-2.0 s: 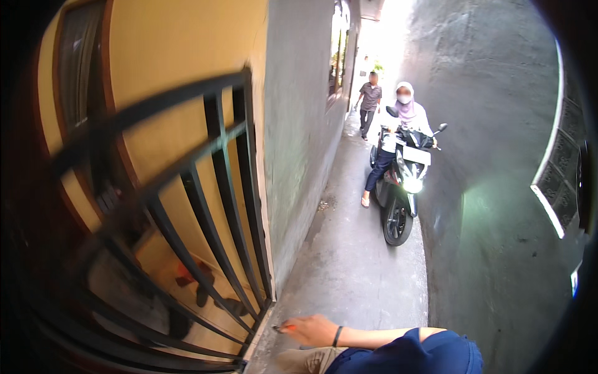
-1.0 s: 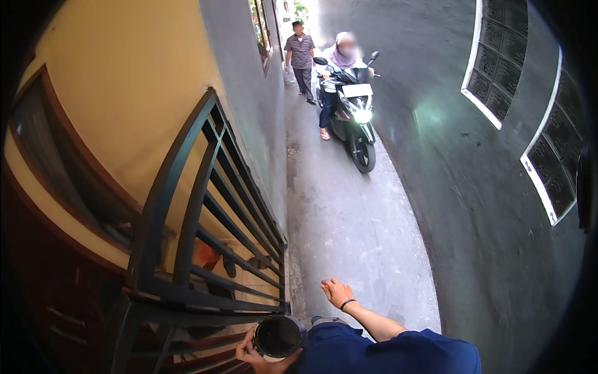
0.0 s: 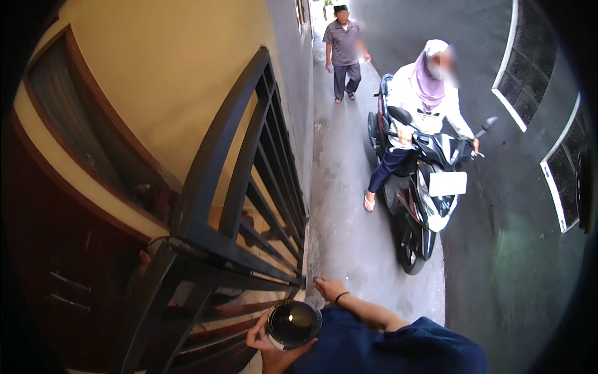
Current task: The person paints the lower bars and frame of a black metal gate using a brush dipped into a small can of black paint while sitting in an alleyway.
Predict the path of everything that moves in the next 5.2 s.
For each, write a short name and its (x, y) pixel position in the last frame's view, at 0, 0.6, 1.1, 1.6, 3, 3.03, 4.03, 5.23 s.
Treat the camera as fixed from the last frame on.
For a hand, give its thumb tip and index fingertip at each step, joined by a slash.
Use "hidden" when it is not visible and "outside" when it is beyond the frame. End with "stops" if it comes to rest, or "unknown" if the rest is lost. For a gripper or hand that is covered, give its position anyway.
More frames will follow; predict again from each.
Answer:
small can of black paint: (293, 325) (280, 318) (279, 304) (277, 307) (275, 307) (275, 307) (272, 307) (270, 306)
paintbrush with orange handle: (317, 281) (310, 279) (327, 276) (331, 277) (325, 187) (319, 185) (230, 155) (230, 154)
left hand: (315, 337)/(262, 323) (303, 334)/(248, 315) (298, 324)/(245, 295) (302, 328)/(245, 299) (298, 329)/(237, 301) stops
right hand: (314, 285)/(316, 281) (308, 284)/(311, 281) (324, 276)/(326, 275) (328, 277)/(330, 275) (314, 182)/(313, 182) (309, 181)/(309, 179) (209, 163)/(210, 153) (212, 160)/(215, 156)

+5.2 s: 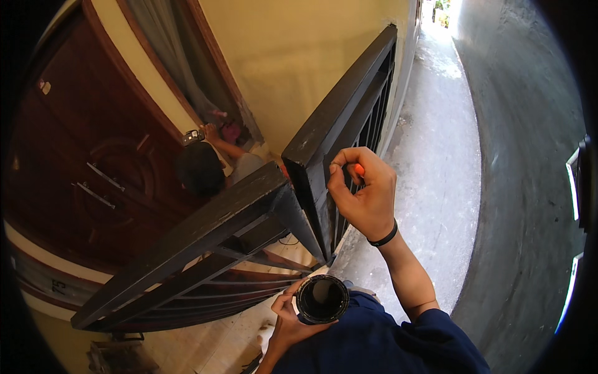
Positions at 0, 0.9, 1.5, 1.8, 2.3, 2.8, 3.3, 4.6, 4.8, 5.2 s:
paintbrush with orange handle: (359, 171) (439, 193) (358, 158) (357, 154) (366, 156) (384, 171) (368, 144) (363, 149) (370, 162) (405, 192)
right hand: (335, 168)/(340, 166) (414, 164)/(420, 158) (322, 160)/(326, 158) (325, 160)/(332, 161) (340, 162)/(347, 164) (360, 164)/(367, 163) (333, 138)/(349, 140) (343, 149)/(348, 147) (352, 155)/(351, 156) (378, 184)/(385, 187)

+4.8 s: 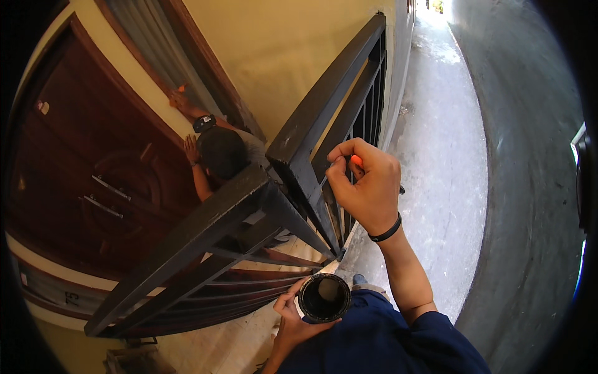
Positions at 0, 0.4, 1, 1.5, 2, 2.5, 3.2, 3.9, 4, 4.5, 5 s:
small can of black paint: (323, 298) (320, 300) (348, 290) (397, 229) (387, 201) (379, 200) (363, 288) (352, 277) (352, 274) (362, 266) (362, 264)
paintbrush with orange handle: (359, 163) (401, 189) hidden hidden (461, 186) (452, 179) (365, 219) (341, 244) (340, 245) (338, 245) (336, 248)
left hand: (340, 318)/(296, 293) (339, 319)/(294, 293) (356, 311)/(332, 277) (410, 242)/(379, 220) (408, 207)/(366, 201) (401, 197)/(363, 209) (374, 274)/(364, 306) (359, 271)/(347, 290) (360, 269)/(346, 285) (371, 262)/(355, 271) (369, 263)/(353, 269)
right hand: (340, 157)/(339, 158) (372, 182)/(380, 185) (413, 322)/(418, 325) (464, 234)/(470, 235) (448, 174)/(453, 177) (443, 169)/(451, 173) (365, 214)/(365, 217) (343, 242)/(341, 242) (342, 244)/(340, 243) (344, 246)/(340, 243) (342, 250)/(337, 247)

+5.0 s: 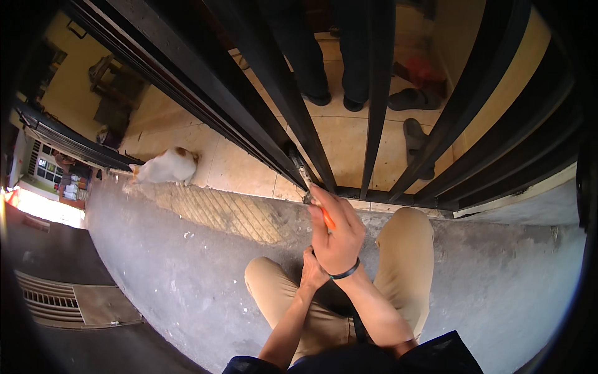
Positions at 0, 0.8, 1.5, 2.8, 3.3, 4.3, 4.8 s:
small can of black paint: (328, 257) (333, 254) (333, 254) (344, 246) (339, 246) stops
paintbrush with orange handle: (311, 187) (327, 201) (315, 188) (305, 196) (205, 94) outside (119, 64)
left hand: (336, 268)/(316, 243) (341, 267)/(319, 242) (342, 267)/(321, 242) (352, 261)/(331, 235) (348, 261)/(325, 236) stops
right hand: (312, 206)/(314, 189) (332, 227)/(334, 206) (318, 210)/(321, 189) (318, 228)/(306, 201) (250, 151)/(197, 115) outside (155, 115)/(115, 53)

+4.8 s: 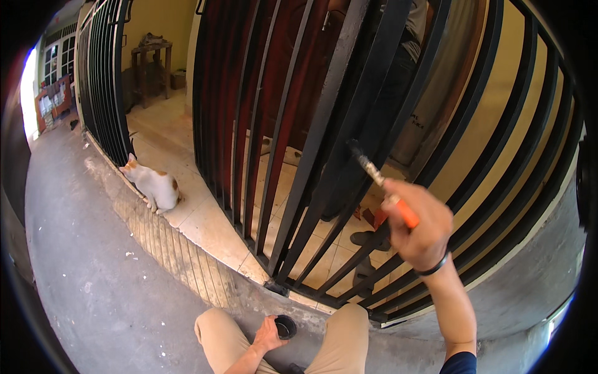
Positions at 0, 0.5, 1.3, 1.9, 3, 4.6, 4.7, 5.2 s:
small can of black paint: (284, 327) (283, 328) (283, 327) (277, 328) (237, 319) (197, 319) (202, 318) (212, 322)
paintbrush with orange handle: (381, 182) (387, 149) (382, 198) (385, 185) (303, 298) (280, 306) (283, 309) (284, 300)
left hand: (289, 342)/(274, 316) (288, 342)/(273, 316) (288, 342)/(272, 316) (284, 341)/(266, 316) (251, 334)/(191, 310) (218, 337)/(163, 313) (223, 338)/(168, 313) (233, 348)/(203, 315)
right hand: (381, 202)/(390, 185) (384, 177)/(391, 160) (395, 211)/(393, 199) (392, 203)/(394, 185) (307, 304)/(308, 299) (285, 316)/(283, 308) (287, 319)/(285, 310) (289, 305)/(287, 299)

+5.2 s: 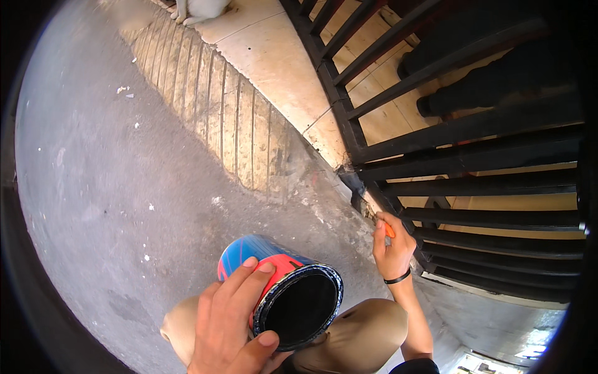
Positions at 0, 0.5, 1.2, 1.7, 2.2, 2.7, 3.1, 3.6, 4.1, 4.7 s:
small can of black paint: (278, 292) (275, 280) (331, 300) (391, 282) (392, 276) (373, 271) (370, 271) (372, 286) (367, 293) (401, 311)
paintbrush with orange handle: (373, 216) (367, 211) (410, 245) (448, 307) (459, 303) (462, 308) (461, 301) (460, 301) (472, 337) (460, 354)
left hand: (305, 336)/(289, 324) (298, 325)/(262, 298) (331, 328)/(307, 302) (386, 301)/(401, 264) (379, 296)/(390, 271) (354, 293)/(372, 257) (353, 297)/(369, 253) (353, 309)/(370, 279) (355, 318)/(347, 290) (377, 332)/(412, 311)
right hand: (378, 226)/(380, 217) (369, 223)/(373, 211) (411, 253)/(416, 245) (461, 313)/(453, 307) (463, 312)/(459, 303) (454, 317)/(465, 307) (452, 311)/(464, 301) (453, 311)/(463, 299) (479, 353)/(474, 341) (471, 373)/(463, 360)

